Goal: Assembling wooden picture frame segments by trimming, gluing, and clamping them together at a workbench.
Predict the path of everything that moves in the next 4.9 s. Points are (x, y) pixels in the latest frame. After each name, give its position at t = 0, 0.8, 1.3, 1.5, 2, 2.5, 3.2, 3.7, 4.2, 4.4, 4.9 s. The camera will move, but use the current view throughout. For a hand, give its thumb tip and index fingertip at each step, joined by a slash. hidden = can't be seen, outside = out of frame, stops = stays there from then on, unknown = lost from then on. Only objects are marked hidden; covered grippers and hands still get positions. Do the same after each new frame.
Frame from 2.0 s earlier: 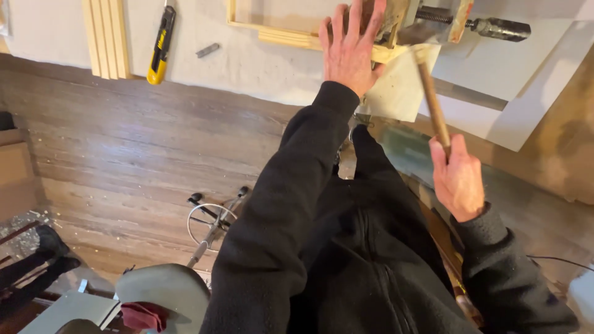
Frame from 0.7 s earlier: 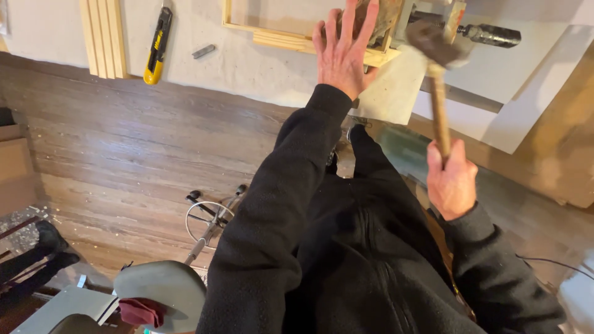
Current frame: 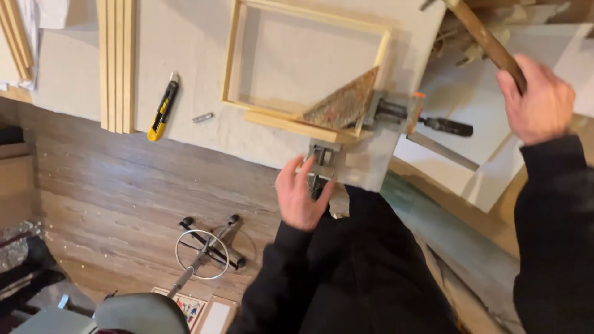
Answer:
wooden-handled hammer: (483, 37) hidden hidden hidden hidden hidden hidden hidden hidden hidden (281, 71)
rectangular wooden picture frame: (306, 65) (306, 65) (306, 65) (306, 65) (306, 65) (306, 65) (306, 65) (306, 65) (305, 65) (291, 49) (191, 136)
mottled triangular block: (345, 105) (345, 105) (345, 105) (345, 105) (345, 105) (345, 105) (345, 105) (318, 64) (291, 65) stops
black clamp handle: (316, 188) (310, 196) (313, 200) (311, 201) (315, 201) (311, 203) (313, 207) stops
left hand: (331, 182)/(309, 157) (319, 192)/(313, 202) (327, 204)/(321, 200) (320, 205)/(308, 200) (312, 199)/(318, 198) (304, 203)/(305, 198) (336, 134)/(312, 97) (318, 100)/(297, 59) (299, 111)/(286, 107) (281, 111)/(263, 92) (92, 188)/(25, 168)
right hand: (503, 77)/(516, 72) (433, 129)/(442, 145) (455, 113)/(455, 121) (467, 107)/(459, 129) (457, 117)/(464, 116) (456, 130)/(474, 123) (461, 116)/(481, 104) (396, 57)/(405, 39) (380, 23)/(382, 15) outside (295, 152)/(288, 120)

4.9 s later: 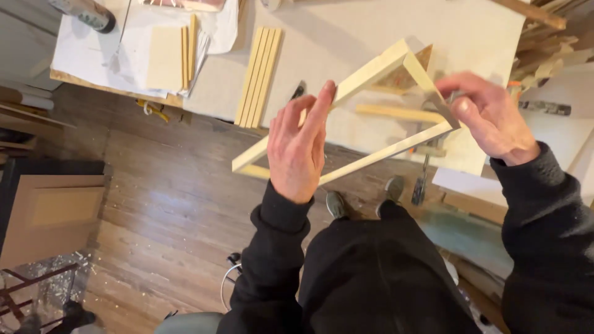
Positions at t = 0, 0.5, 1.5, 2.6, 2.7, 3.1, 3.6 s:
rectangular wooden picture frame: (345, 116) (316, 207) (304, 200) (310, 142) (275, 139) (266, 117) (270, 103)
left hand: (323, 121)/(328, 86) (332, 202)/(324, 174) (333, 195)/(326, 171) (234, 162)/(223, 141) (191, 150)/(178, 120) (173, 132)/(172, 108) (178, 146)/(177, 122)
right hand: (454, 107)/(436, 96) (371, 181)/(382, 135) (418, 244)/(444, 168) (508, 207)/(461, 148) (528, 167)/(462, 141) (425, 198)/(410, 140) (390, 170)/(419, 127)

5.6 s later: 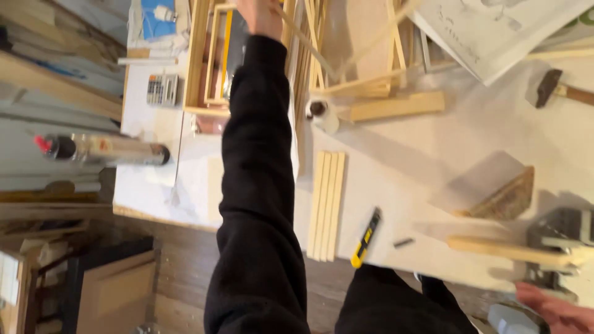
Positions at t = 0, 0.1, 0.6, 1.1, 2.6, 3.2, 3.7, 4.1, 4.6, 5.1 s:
rectangular wooden picture frame: (343, 19) (355, 28) (360, 47) (383, 54) hidden hidden hidden hidden hidden hidden
yellow and black utility knife: (367, 238) (367, 238) (367, 238) (367, 238) (367, 238) (378, 228) (498, 320) outside outside outside
left hand: outside outside (301, 27)/(306, 31) (251, 85)/(247, 72) outside (380, 247)/(365, 227) (497, 322)/(485, 295) (577, 280)/outside (569, 261)/(591, 249) (568, 265)/(593, 250)
right hand: (573, 290)/(553, 278) (532, 306)/(515, 296) (510, 313)/(496, 286) (474, 310)/(455, 302) outside outside (513, 315)/(500, 282) outside outside outside

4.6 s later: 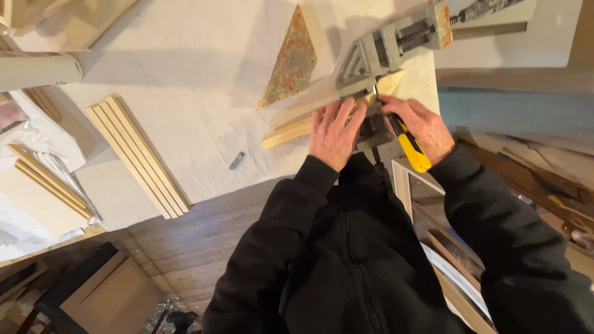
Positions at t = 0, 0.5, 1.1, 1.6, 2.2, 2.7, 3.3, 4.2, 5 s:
yellow and black utility knife: (407, 139) (409, 137) (423, 120) (430, 112) (419, 133) (412, 133) (453, 115) (200, 173) (131, 66)
left hand: (356, 121)/(364, 100) (355, 126)/(363, 102) (356, 121)/(361, 103) (357, 120)/(364, 100) (357, 125)/(367, 100) (358, 124)/(365, 101) (352, 126)/(350, 97) (132, 266)/(151, 261) (164, 178)/(140, 173)
right hand: (395, 120)/(389, 106) (393, 112)/(389, 103) (393, 108)/(388, 97) (397, 99)/(398, 91) (402, 105)/(401, 94) (395, 113)/(392, 103) (399, 116)/(399, 103) (215, 179)/(225, 185) (173, 69)/(155, 53)

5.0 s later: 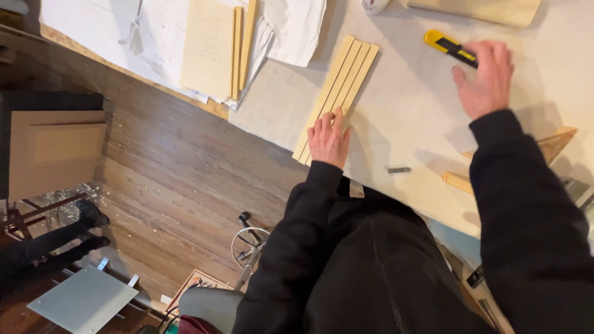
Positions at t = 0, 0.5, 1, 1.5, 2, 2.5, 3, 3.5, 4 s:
L-shaped wooden frame segment: (349, 100) (367, 121) (233, 232) (240, 242) (248, 214) (248, 211) (241, 225) (229, 257) (238, 246)
white glue bottle with brown nozzle: (374, 6) (374, 6) (382, 4) (485, 27) (544, 134) (535, 139) (547, 118) (391, 6) (386, 2)
left hand: (349, 129)/(341, 110) (356, 138)/(355, 120) (259, 220)/(258, 207) (295, 206)/(289, 196) (325, 199)/(321, 185) (328, 205)/(324, 190) (313, 208)/(309, 195) (280, 223)/(276, 212) (293, 216)/(289, 203)
right hand: (458, 75)/(469, 57) (444, 56)/(433, 58) outside/(355, 9) (484, 48)/(470, 22) (536, 168)/outside (544, 166)/outside (591, 123)/(520, 100) (420, 1)/outside outside/(371, 3)

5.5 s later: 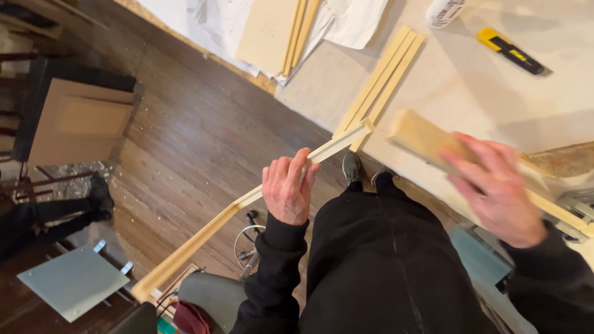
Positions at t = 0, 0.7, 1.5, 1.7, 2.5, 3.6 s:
L-shaped wooden frame segment: (241, 202) (232, 250) (229, 251) (231, 247) (221, 238) (240, 235)
flat tan sanding block: (445, 150) (401, 147) (439, 116) (346, 183) (398, 152) (379, 171)
left hand: (317, 164)/(305, 147) (295, 199)/(285, 188) (296, 202)/(285, 191) (293, 205)/(288, 191) (301, 202)/(286, 185) (305, 197)/(303, 184)
right hand: (447, 183)/(439, 156) (391, 168)/(386, 164) (436, 142)/(438, 135) (342, 207)/(321, 212) (397, 169)/(388, 165) (361, 200)/(350, 198)

